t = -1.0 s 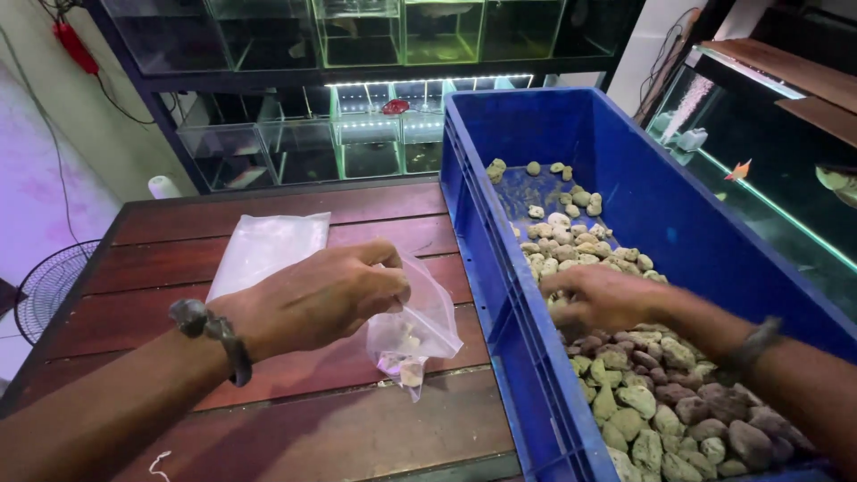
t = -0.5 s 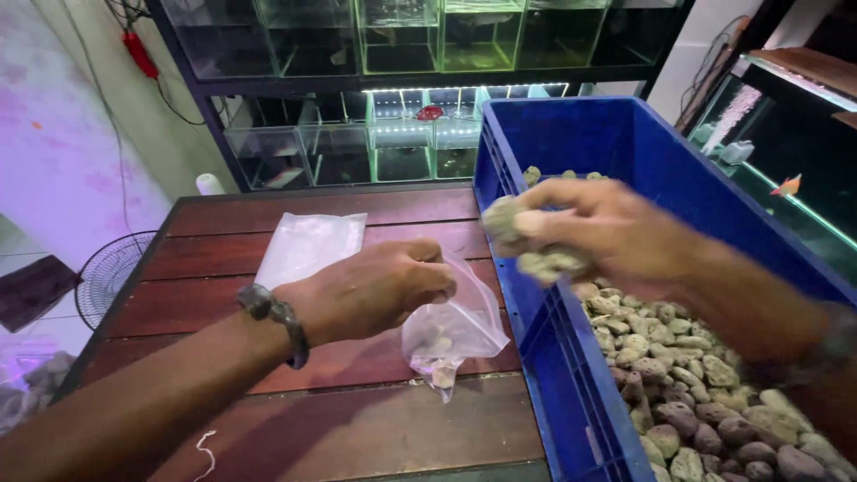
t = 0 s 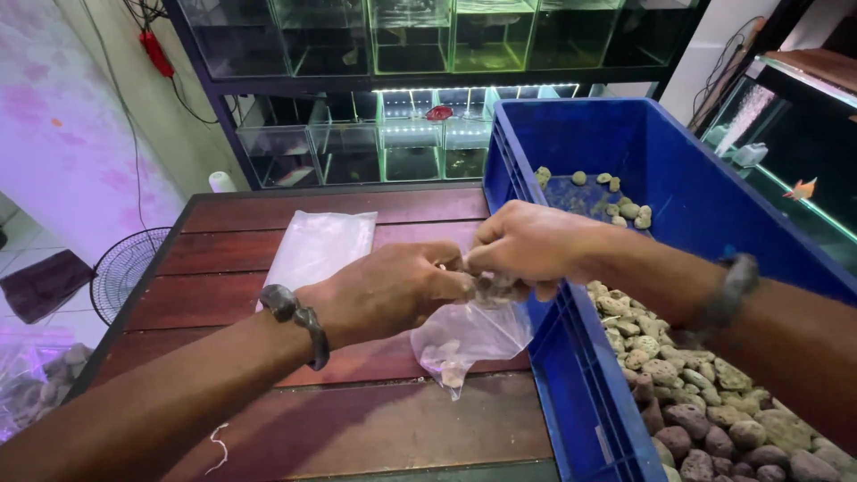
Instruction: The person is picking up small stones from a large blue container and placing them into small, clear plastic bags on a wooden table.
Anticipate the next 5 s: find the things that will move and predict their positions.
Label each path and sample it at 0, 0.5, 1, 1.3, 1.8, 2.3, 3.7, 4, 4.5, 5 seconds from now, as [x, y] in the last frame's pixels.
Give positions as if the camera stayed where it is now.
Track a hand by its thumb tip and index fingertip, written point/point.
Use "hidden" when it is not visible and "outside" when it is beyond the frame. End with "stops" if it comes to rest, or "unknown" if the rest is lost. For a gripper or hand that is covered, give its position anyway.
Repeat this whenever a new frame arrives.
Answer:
clear zip bag with stones: [469, 328] [466, 315] [528, 314] [538, 321] [540, 324] [539, 327] [541, 322] stops
handful of pale stones: [493, 285] [442, 332] [511, 330] [527, 334] [527, 336] [518, 336] hidden hidden hidden hidden
handful of pale stones: hidden hidden hidden hidden [649, 335] [602, 266] [525, 342] hidden hidden hidden
left hand: [459, 295]/[449, 303] [447, 289]/[440, 291] [500, 295]/[518, 288] [519, 298]/[525, 297] [522, 296]/[536, 295] [525, 291]/[531, 297] [518, 293]/[517, 299] [516, 300]/[516, 300] [523, 300]/[525, 300] [522, 295]/[518, 298]
right hand: [468, 263]/[484, 280] [499, 175]/[495, 213] [626, 369]/[628, 344] [619, 374]/[624, 362] [633, 338]/[632, 332] [548, 232]/[560, 253] [533, 147]/[520, 183] [627, 295]/[629, 263] [586, 300]/[610, 302] [557, 338]/[562, 331]

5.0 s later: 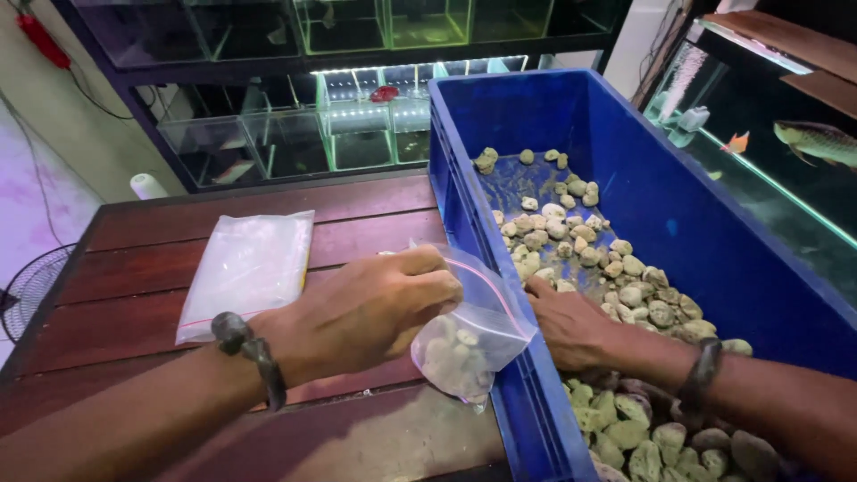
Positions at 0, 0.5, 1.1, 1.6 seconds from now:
handful of pale stones: hidden hidden [545, 301] [524, 253]
right hand: [506, 333]/[511, 323] [510, 362]/[500, 304] [552, 332]/[552, 328] [485, 256]/[459, 231]

